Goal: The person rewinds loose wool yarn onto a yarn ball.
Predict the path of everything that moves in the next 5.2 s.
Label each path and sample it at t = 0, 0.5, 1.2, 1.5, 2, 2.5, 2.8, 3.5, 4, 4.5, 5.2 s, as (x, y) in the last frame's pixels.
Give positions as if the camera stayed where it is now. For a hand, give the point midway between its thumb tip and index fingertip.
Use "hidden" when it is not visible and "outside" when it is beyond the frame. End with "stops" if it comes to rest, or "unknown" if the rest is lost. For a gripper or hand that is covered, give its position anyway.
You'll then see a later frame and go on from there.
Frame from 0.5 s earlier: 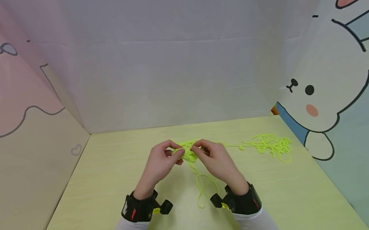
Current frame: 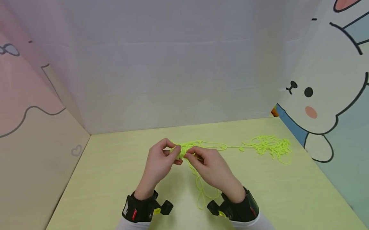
neon yellow yarn ball: (182, 152) (183, 149) (186, 148) (186, 154) (185, 160) (181, 151) (180, 149) (183, 147) (181, 144) (182, 157) (179, 156)
left hand: (179, 149) (177, 145) (176, 143) (177, 147) (181, 153) (174, 147) (171, 145) (179, 143) (176, 142) (179, 153) (179, 154)
right hand: (184, 157) (180, 163) (179, 159) (187, 157) (193, 151) (185, 158) (181, 162) (181, 159) (180, 159) (190, 153) (187, 155)

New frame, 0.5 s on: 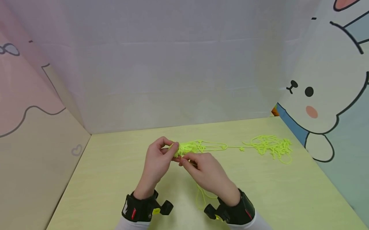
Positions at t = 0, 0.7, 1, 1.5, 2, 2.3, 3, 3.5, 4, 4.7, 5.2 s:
neon yellow yarn ball: (183, 149) (186, 149) (186, 154) (186, 160) (181, 152) (181, 150) (183, 147) (181, 145) (182, 158) (179, 156) (179, 152)
left hand: (177, 145) (176, 144) (177, 148) (181, 153) (174, 148) (171, 145) (179, 143) (176, 143) (179, 153) (179, 155) (177, 151)
right hand: (180, 163) (179, 160) (187, 158) (193, 152) (185, 158) (182, 163) (182, 160) (180, 160) (190, 154) (187, 156) (183, 160)

